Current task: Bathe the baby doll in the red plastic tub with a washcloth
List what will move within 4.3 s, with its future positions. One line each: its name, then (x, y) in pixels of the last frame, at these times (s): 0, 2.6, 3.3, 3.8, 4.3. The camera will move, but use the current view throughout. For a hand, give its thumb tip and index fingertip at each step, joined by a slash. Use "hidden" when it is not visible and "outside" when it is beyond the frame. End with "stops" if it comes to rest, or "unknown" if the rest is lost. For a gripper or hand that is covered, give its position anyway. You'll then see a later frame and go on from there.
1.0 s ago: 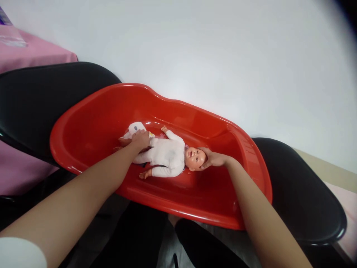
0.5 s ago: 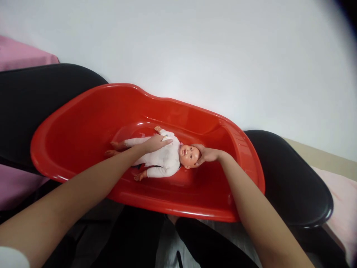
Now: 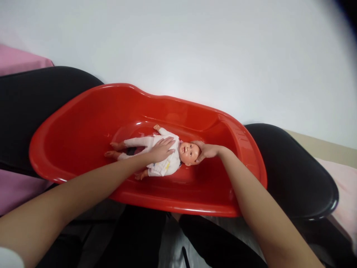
white patterned washcloth: (163, 159) (161, 133) (178, 135) (160, 131) (168, 130)
left hand: (173, 147)/(175, 139) (165, 134)/(166, 129) (176, 134)/(178, 133) (166, 136)/(168, 131) (173, 131)/(176, 132)

